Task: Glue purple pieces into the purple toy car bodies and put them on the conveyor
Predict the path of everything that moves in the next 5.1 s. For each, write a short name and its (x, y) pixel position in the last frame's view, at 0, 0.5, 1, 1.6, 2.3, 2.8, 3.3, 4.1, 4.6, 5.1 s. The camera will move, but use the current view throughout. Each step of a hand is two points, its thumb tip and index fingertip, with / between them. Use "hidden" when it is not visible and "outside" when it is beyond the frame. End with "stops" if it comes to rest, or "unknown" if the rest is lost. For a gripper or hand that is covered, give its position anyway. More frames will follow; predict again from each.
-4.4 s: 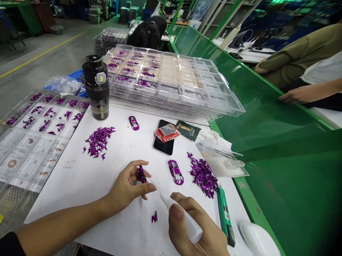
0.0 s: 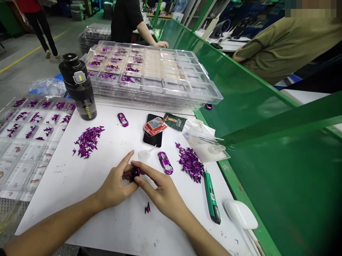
purple toy car body: (135, 173) (123, 176) (129, 177) (128, 177) (128, 179) (128, 178) (127, 184) (136, 176) (151, 173) (164, 179)
thin metal needle: hidden (220, 140) (152, 174) (154, 174) (152, 174) (154, 176) (231, 167) (250, 149) hidden hidden
left hand: (141, 181)/(136, 152) (134, 179)/(138, 170) (133, 180)/(143, 173) (139, 184)/(141, 177) (141, 187)/(139, 182) (139, 185)/(141, 179) (140, 186)/(143, 176) (137, 167)/(143, 162) (135, 166)/(141, 158) (140, 174)/(141, 165)
right hand: (137, 179)/(131, 163) (232, 141)/(232, 136) (164, 168)/(168, 159) (167, 173)/(172, 166) (164, 174)/(168, 167) (165, 173)/(172, 166) (244, 162)/(262, 158) (281, 151)/(291, 145) (225, 166)/(215, 161) (137, 189)/(147, 183)

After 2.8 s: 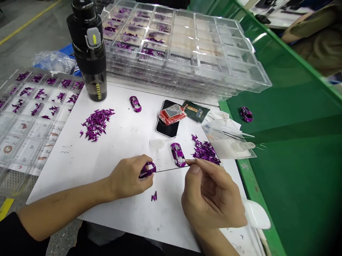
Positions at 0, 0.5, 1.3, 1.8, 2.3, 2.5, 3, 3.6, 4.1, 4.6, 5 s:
purple toy car body: (148, 169) (149, 177) (174, 174) (203, 173) hidden hidden hidden (287, 216) hidden hidden hidden
purple toy car body: (246, 114) (246, 114) (246, 114) (246, 114) (246, 114) (246, 114) (246, 114) (246, 114) (246, 114) (231, 191) (164, 185)
thin metal needle: (173, 169) (287, 169) (303, 148) hidden hidden hidden hidden hidden hidden hidden hidden
left hand: (149, 174)/(153, 168) (152, 176)/(156, 166) (152, 156)/(159, 151) (149, 155)/(156, 147) (157, 164)/(158, 155) (158, 167)/(162, 158) (157, 163)/(163, 153) (163, 185)/(170, 161) (166, 170)/(170, 167) (172, 178)/(170, 168) (169, 174)/(162, 169)
right hand: (185, 167)/(202, 160) (312, 165)/outside outside (270, 167)/(256, 159) (150, 179)/(163, 175) (148, 181)/(165, 183) (151, 177)/(166, 187) (209, 193)/(218, 181) (332, 170)/outside (218, 186)/(227, 182) (185, 133)/(187, 133)

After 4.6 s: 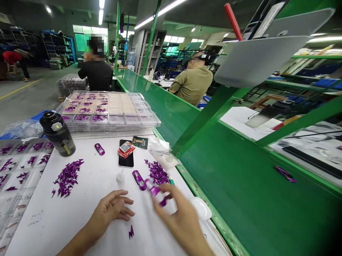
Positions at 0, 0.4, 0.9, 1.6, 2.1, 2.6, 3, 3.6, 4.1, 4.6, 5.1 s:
purple toy car body: (157, 194) (112, 210) (106, 214) (103, 213) (104, 217) (106, 215) (99, 196) (100, 187) (98, 187) stops
white glue bottle: (121, 179) (121, 179) (121, 179) hidden hidden hidden hidden (144, 195) (134, 218) stops
small red box: (126, 149) (126, 149) (114, 149) (109, 148) stops
left hand: (124, 199)/(128, 194) (122, 197)/(123, 196) (123, 204)/(126, 195) (123, 209)/(123, 203) (126, 215)/(125, 204) (127, 213)/(127, 194) (116, 192)/(117, 182) (117, 193)/(114, 179) stops
right hand: (157, 195)/(160, 189) (130, 163)/(134, 162) (109, 153)/(110, 145) (127, 157)/(131, 158) (128, 153)/(132, 152) (122, 142)/(125, 138) (133, 170)/(127, 161) (136, 184)/(141, 190) (125, 211)/(132, 223) stops

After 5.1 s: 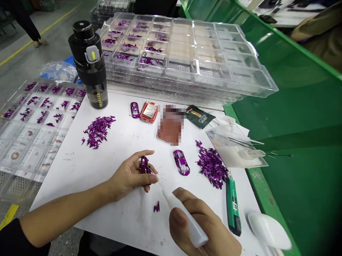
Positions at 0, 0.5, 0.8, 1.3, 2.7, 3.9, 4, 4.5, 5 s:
purple toy car body: (145, 169) (143, 173) (148, 176) (152, 184) (148, 178) (147, 176) (146, 177) (151, 174) (152, 179)
white glue bottle: (188, 223) (174, 157) (169, 157) (160, 158) (160, 158) (160, 158) (160, 158) (160, 158) hidden
left hand: (160, 179)/(153, 152) (158, 175)/(152, 159) (162, 183)/(156, 162) (166, 196)/(162, 171) (149, 162)/(154, 162) (153, 171)/(156, 170) (153, 171)/(157, 171) (158, 175)/(157, 157) (164, 184)/(161, 164)
right hand: (170, 204)/(183, 225) (170, 159)/(169, 150) (171, 162)/(169, 151) (201, 144)/(197, 143) (158, 182)/(154, 172) (142, 175)/(147, 181) (141, 175)/(147, 180) (187, 143)/(192, 141) (170, 131)/(184, 126)

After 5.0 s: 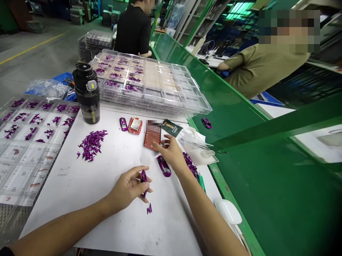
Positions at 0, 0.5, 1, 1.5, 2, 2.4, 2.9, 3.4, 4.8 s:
purple toy car body: (144, 182) (145, 186) (143, 187) (139, 179) (137, 172) (138, 172) (138, 173) (140, 178) hidden
white glue bottle: hidden hidden hidden hidden (177, 205) (172, 203) (173, 203) (155, 155) (140, 155)
left hand: (153, 184)/(150, 169) (154, 186)/(151, 171) (154, 187)/(150, 173) (147, 175)/(143, 165) (150, 180)/(140, 160) (150, 182)/(141, 161) (149, 181)/(141, 161) (148, 184)/(144, 168) unknown
right hand: (154, 141)/(163, 136) (143, 135)/(161, 128) (147, 136)/(161, 128) (153, 160)/(151, 153) (163, 191)/(177, 211) (161, 191)/(167, 209) (158, 190)/(167, 208) (156, 156)/(158, 149) (145, 182)/(140, 175)

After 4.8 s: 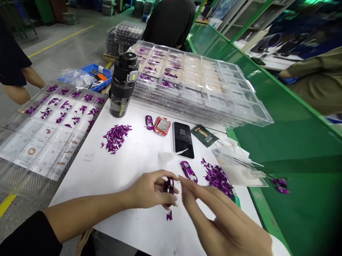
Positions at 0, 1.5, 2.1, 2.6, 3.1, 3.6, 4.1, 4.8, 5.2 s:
purple toy car body: hidden (171, 186) (173, 194) (162, 184) (165, 186) (164, 185) (166, 190) (168, 193) (185, 205)
thin metal needle: hidden hidden hidden (265, 175) (214, 189) (184, 184) (192, 187) (317, 190) (298, 183)
right hand: (183, 191)/(178, 182) (175, 195)/(173, 185) (175, 202)/(169, 181) (274, 176)/(273, 172) (232, 195)/(242, 182) (196, 186)/(207, 178) (202, 190)/(214, 182) outside (322, 182)/(327, 180)

